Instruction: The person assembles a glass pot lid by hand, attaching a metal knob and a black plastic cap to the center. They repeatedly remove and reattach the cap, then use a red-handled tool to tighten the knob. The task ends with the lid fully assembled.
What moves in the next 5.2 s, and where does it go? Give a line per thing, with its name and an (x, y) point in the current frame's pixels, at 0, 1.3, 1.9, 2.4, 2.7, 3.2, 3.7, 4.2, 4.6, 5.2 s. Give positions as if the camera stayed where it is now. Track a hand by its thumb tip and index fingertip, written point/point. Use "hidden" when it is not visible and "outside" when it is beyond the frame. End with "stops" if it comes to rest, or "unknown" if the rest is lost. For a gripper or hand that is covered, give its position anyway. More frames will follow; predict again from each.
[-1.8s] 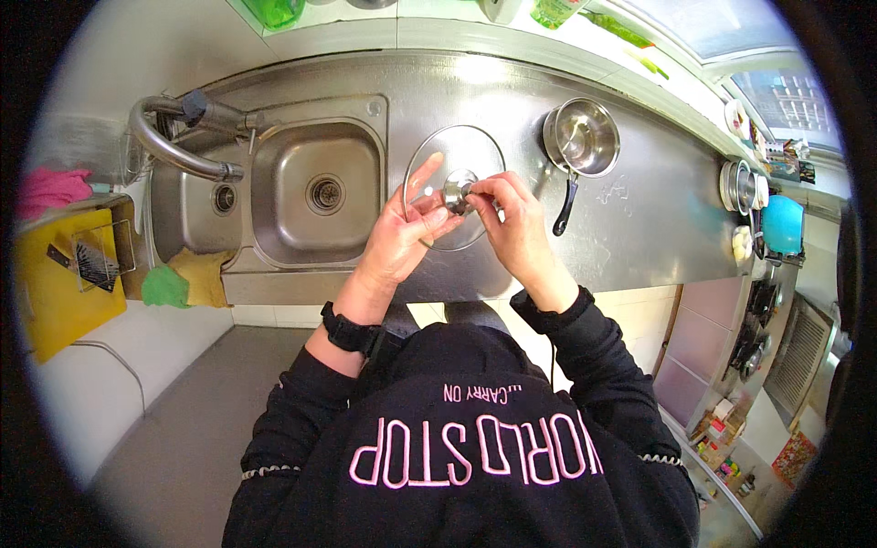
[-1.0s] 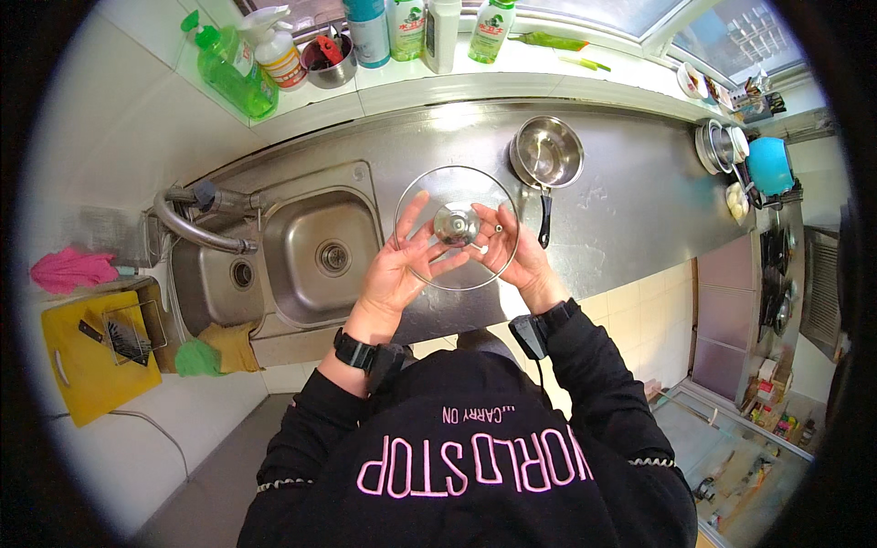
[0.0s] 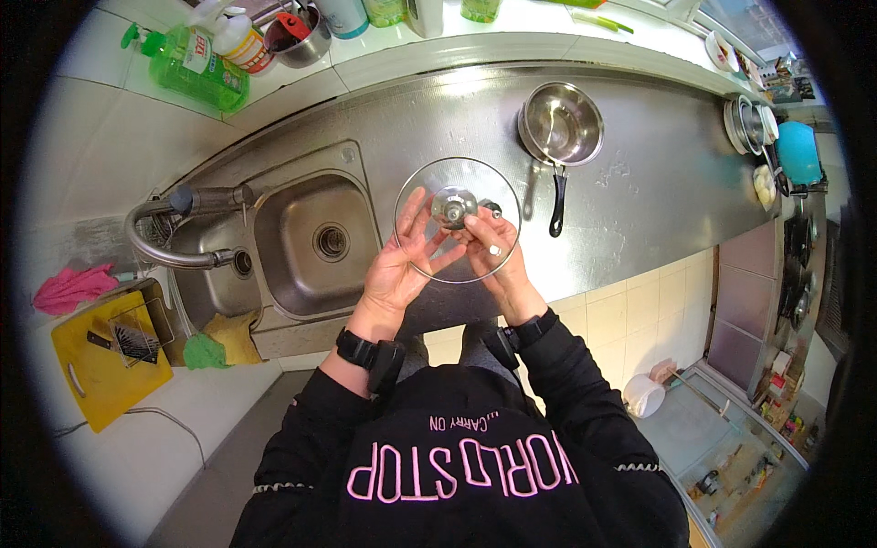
glass pot lid: (458, 219) (409, 247) (412, 270) (447, 294) (500, 312) (514, 308) (480, 284) (449, 340) (445, 336) (367, 248)
round metal knob base: (454, 208) (482, 251) stops
left hand: (421, 235)/(419, 190) (381, 266)/(379, 221) (388, 296)/(383, 231) (380, 320)/(384, 229) (427, 339)/(443, 241) (438, 337)/(455, 235) (402, 327)/(404, 227) (383, 426)/(341, 297) (378, 424)/(334, 288) (318, 274)/(311, 226)
right hand: (468, 221)/(462, 215) (500, 240)/(516, 234) (443, 280)/(442, 269) (565, 224)/(577, 199) (500, 310)/(527, 287) (527, 315)/(546, 290) (574, 259)/(548, 265) (493, 388)/(630, 233) (487, 382)/(609, 226) (503, 256)/(501, 251)

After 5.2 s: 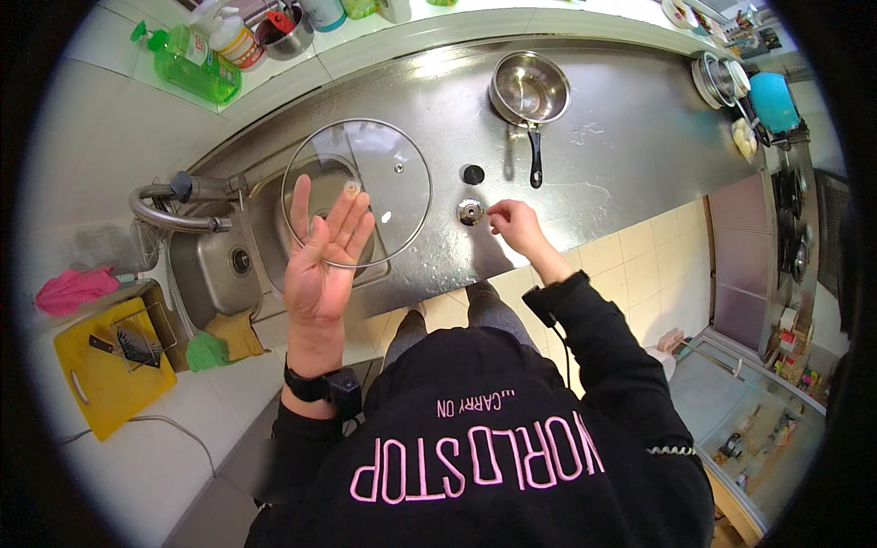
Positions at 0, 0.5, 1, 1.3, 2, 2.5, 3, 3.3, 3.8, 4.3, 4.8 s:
glass pot lid: (356, 192) (340, 223) (345, 226) (353, 225) (398, 221) (406, 239) (410, 216) (420, 212) (435, 192) (445, 189) (447, 183)
round metal knob base: (470, 211) (468, 212) (467, 215) (469, 216) (447, 234) (409, 266) (414, 242) (423, 236) (440, 224) (452, 222) (451, 215)
left hand: (311, 216)/(304, 178) (306, 249)/(297, 217) (315, 252)/(307, 220) (318, 249)/(313, 220) (365, 246)/(360, 215) (372, 258)/(370, 231) (375, 237)/(374, 210) (385, 234)/(384, 209) (395, 220)/(388, 188) (402, 209)/(399, 173) (400, 200)/(402, 165)
right hand: (490, 215)/(488, 211) (473, 224)/(479, 201) (468, 231)/(476, 202) (468, 228)/(479, 202) (447, 240)/(456, 226) (440, 252)/(435, 246) (456, 229)/(460, 223) (432, 235)/(432, 229) (446, 229)/(443, 217) (466, 221)/(460, 210) (470, 213)/(465, 199)

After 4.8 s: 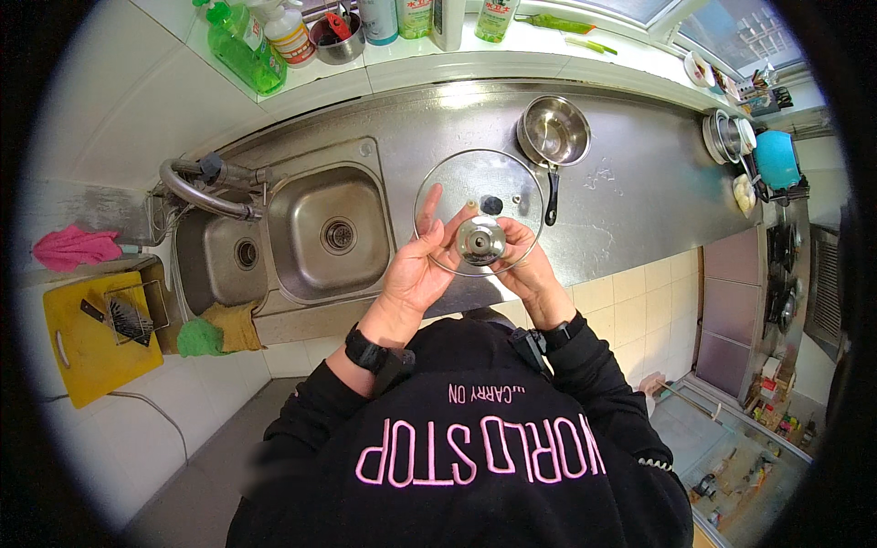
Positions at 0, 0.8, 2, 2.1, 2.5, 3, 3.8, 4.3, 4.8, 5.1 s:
glass pot lid: (478, 211) (478, 207) (469, 200) (469, 201) (462, 202) (469, 195) (389, 158) (397, 167) (405, 178) (450, 204)
round metal knob base: (480, 241) (477, 234) (473, 232) (473, 232) (471, 228) (484, 229) (594, 301) (619, 331) (612, 333) (598, 256)
left hand: (435, 221)/(438, 187) (434, 215)/(440, 186) (428, 209)/(428, 178) (429, 209)/(428, 178) (431, 211)/(424, 184) (435, 207)/(430, 179) (341, 200)/(331, 158) unknown
right hand: (497, 241)/(492, 228) (490, 237)/(493, 223) (496, 245)/(485, 225) (496, 246)/(485, 225) (492, 237)/(486, 205) (499, 237)/(497, 216) (601, 324)/(610, 332) (624, 355)/(626, 370) (609, 351)/(617, 371) (598, 277)/(607, 271)

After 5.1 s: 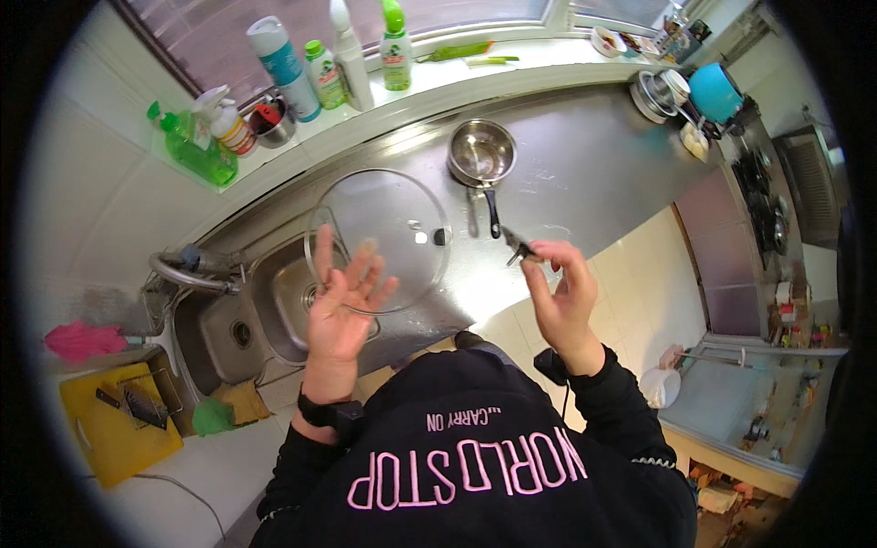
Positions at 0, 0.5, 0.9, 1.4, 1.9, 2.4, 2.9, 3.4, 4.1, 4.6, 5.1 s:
glass pot lid: (377, 241) (443, 262) (435, 257) (438, 254) (437, 254) (433, 254) (414, 240) (404, 253) (323, 306) (315, 271) (335, 268)
round metal knob base: (518, 245) (444, 262) (436, 252) (432, 247) (436, 249) (437, 256) (416, 242) (404, 257) (324, 308) (327, 280) (339, 275)
black plastic cap: (441, 236) (441, 236) (441, 236) (441, 236) (441, 236) (441, 236) (441, 236) (441, 236) (438, 236) (345, 282) (372, 273)
left hand: (332, 274)/(327, 228) (389, 292)/(391, 234) (376, 286)/(383, 228) (383, 283)/(386, 225) (382, 283)/(387, 225) (385, 283)/(389, 228) (382, 267)/(378, 224) (389, 287)/(372, 248) (320, 330)/(300, 309) (331, 302)/(314, 276) (348, 307)/(323, 281)
right hand: (526, 264)/(530, 255) (460, 270)/(469, 256) (455, 263)/(466, 250) (452, 254)/(459, 241) (455, 255)/(463, 244) (472, 251)/(459, 245) (486, 234)/(454, 228) (453, 252)/(437, 253) (435, 251)/(431, 231) (355, 298)/(337, 264) (372, 291)/(371, 254)

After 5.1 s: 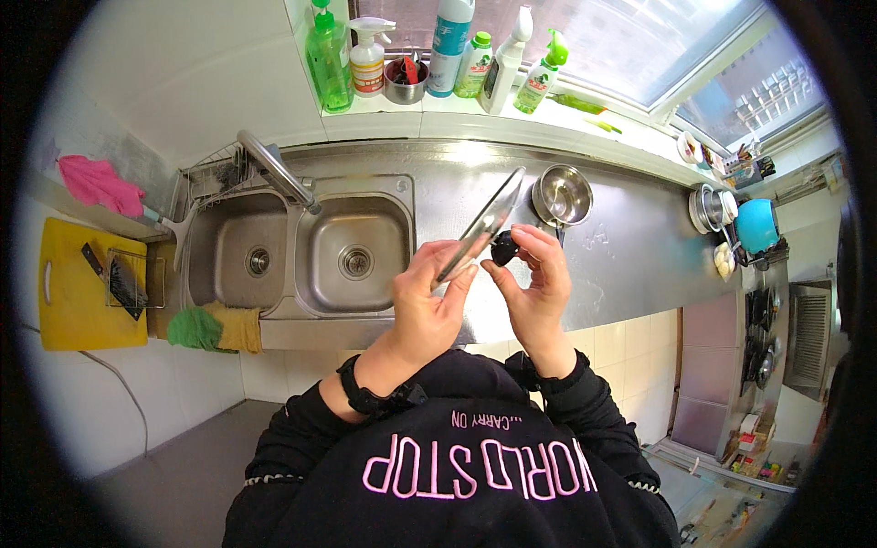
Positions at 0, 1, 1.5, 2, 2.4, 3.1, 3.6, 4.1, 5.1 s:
glass pot lid: (478, 229) (503, 236) (500, 241) (505, 241) (506, 245) (505, 248) (509, 254) (512, 251) (520, 255)
round metal knob base: (462, 238) (507, 237) (504, 241) (507, 241) (509, 244) (507, 247) (511, 253) (514, 252) (523, 255)
black plastic cap: (504, 248) (522, 260) (518, 267) (520, 268) (520, 271) (518, 272) (523, 281) (527, 275) (534, 282)
left hand: (470, 268)/(463, 234) (489, 272)/(498, 244) (487, 275)/(491, 250) (490, 277)/(497, 252) (489, 278)/(498, 254) (488, 277)/(495, 253) (491, 284)/(497, 261) (496, 283)/(501, 261) (505, 287)/(510, 264)
right hand: (485, 264)/(512, 232) (511, 272)/(528, 250) (517, 270)/(518, 262) (502, 284)/(529, 254) (510, 281)/(525, 258) (502, 287)/(531, 257) (543, 266)/(526, 259) (520, 298)/(528, 278) (523, 299)/(546, 275)

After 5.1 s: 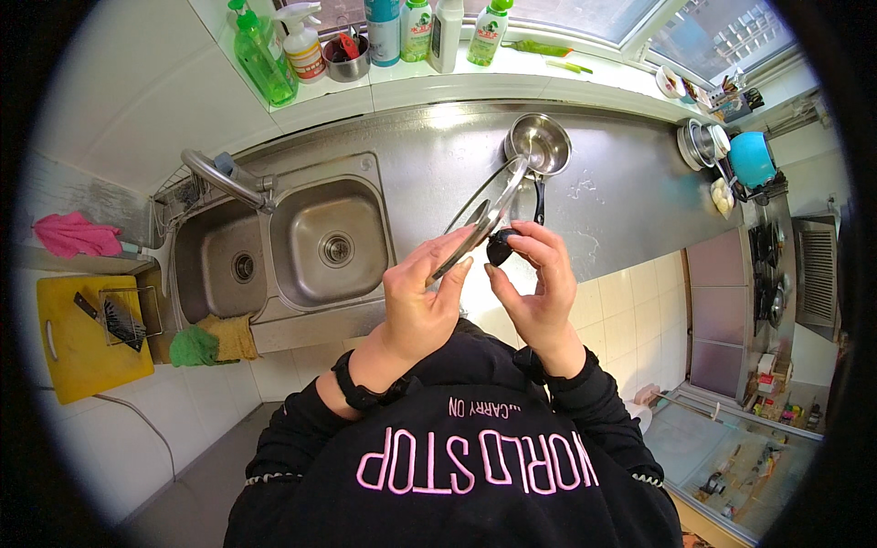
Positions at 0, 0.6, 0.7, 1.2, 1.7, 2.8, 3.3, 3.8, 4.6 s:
glass pot lid: (478, 219) (488, 229) (486, 227) (478, 219) (474, 214) (476, 216) (466, 210) (461, 206) (455, 200)
round metal knob base: (481, 219) (492, 226) (490, 224) (482, 217) (477, 212) (479, 219) (470, 217) (465, 214) (461, 208)
black plastic cap: (502, 247) (512, 254) (509, 253) (504, 243) (495, 242) (502, 247) (492, 238) (487, 233) (483, 225)
left hand: (467, 258)/(467, 231) (471, 262)/(478, 237) (470, 260)/(476, 235) (463, 253)/(468, 226) (461, 249)/(463, 223) (469, 254)/(472, 224) (461, 240)/(464, 215) (458, 239)/(458, 209) (453, 233)/(454, 205)
right hand: (493, 267)/(512, 238) (535, 236)/(520, 230) (529, 240)/(518, 229) (512, 244)/(496, 249) (501, 237)/(486, 256) (517, 223)/(512, 219) (483, 258)/(506, 220) (491, 244)/(512, 208) (488, 240)/(517, 189)

